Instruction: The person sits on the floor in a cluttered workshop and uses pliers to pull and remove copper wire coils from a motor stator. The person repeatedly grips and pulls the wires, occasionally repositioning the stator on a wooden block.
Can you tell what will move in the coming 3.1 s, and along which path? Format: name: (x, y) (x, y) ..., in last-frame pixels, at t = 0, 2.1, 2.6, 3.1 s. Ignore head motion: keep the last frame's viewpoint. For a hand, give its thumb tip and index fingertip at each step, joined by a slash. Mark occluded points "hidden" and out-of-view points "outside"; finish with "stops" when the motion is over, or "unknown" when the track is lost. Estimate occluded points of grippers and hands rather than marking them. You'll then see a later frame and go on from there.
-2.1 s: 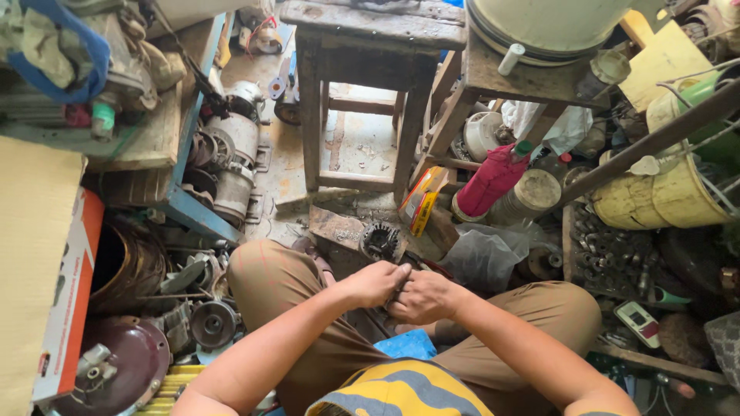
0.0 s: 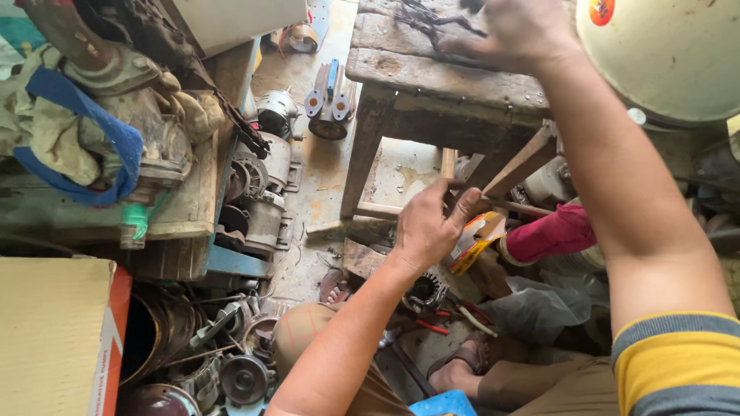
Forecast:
left hand: (476, 193)/(459, 186) (384, 176)/(410, 165) (369, 188)/(382, 168) (419, 281)/(408, 259)

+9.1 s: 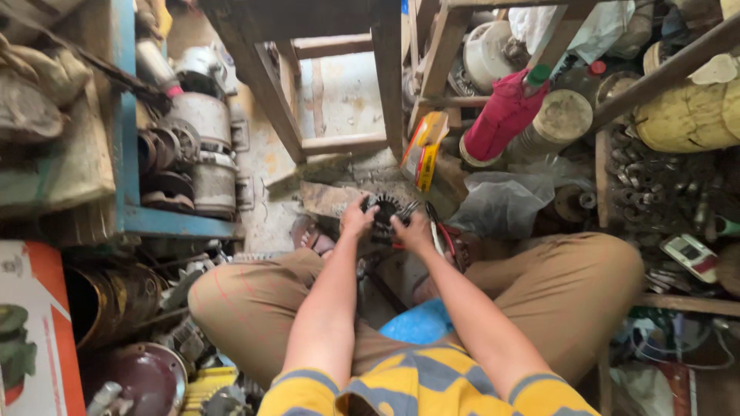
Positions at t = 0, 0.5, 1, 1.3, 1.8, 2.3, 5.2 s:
left hand: (385, 200)/(371, 182) (400, 231)/(375, 187) (404, 228)/(399, 214) (410, 241)/(402, 216) (374, 197)/(379, 184) (383, 203)/(365, 196) unknown
right hand: (380, 213)/(395, 213) (396, 208)/(393, 211) (401, 220)/(402, 221) (395, 223)/(398, 219) (401, 262)/(415, 243) (417, 246)/(438, 221) (456, 263)/(459, 240)

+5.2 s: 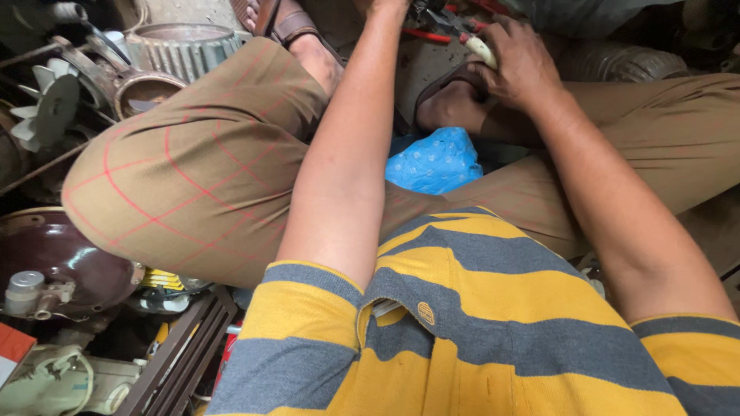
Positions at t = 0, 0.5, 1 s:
right hand: (475, 66)/(493, 31) (491, 53)/(502, 29) (500, 73)/(496, 48)

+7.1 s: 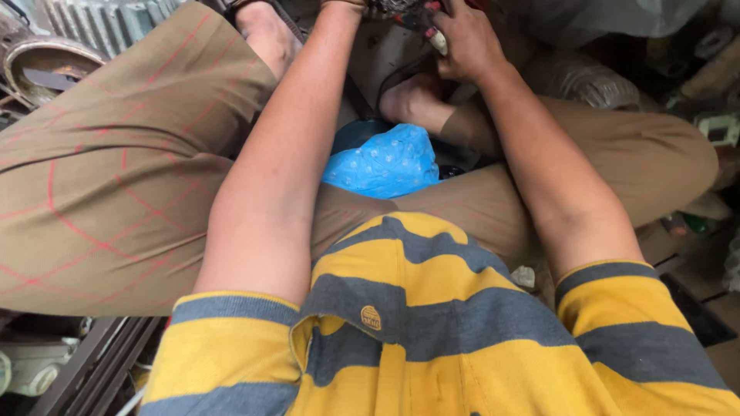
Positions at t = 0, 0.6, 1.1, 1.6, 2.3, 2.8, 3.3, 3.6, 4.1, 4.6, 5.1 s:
pliers with white and red handles: (432, 29) (455, 22) (441, 11) stops
thick dark wire coil bundle: hidden outside outside outside outside outside outside outside (454, 13) outside outside
right hand: (436, 53)/(428, 14) (435, 7)/outside outside (449, 10)/outside (436, 71)/(459, 33) outside outside outside (510, 13)/outside outside outside

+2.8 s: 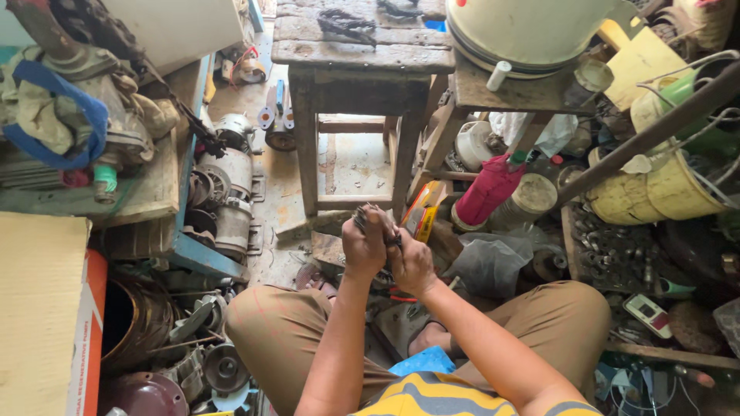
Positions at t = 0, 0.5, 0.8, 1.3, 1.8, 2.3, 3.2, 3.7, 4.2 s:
thick dark wire coil bundle: (379, 229) (390, 218) (417, 238) (419, 255) (361, 235) (361, 252) (356, 247) stops
small dark wire scrap: hidden hidden hidden hidden (442, 232) (444, 275) (463, 205) (386, 234) (406, 228)
left hand: (376, 213)/(383, 226) (362, 199)/(391, 204) (385, 218)/(407, 242) (431, 251)/(428, 249) (381, 231)/(376, 230) (373, 247)/(374, 244) (347, 246)/(364, 232) (348, 245)/(365, 240) (334, 244)/(366, 234)
right hand: (388, 249)/(389, 239) (405, 232)/(415, 232) (443, 239)/(463, 241) (436, 245)/(439, 234) (433, 229)/(435, 228) (438, 262)/(446, 265) (453, 202)/(458, 200) (384, 242)/(387, 246) (409, 233)/(410, 227)

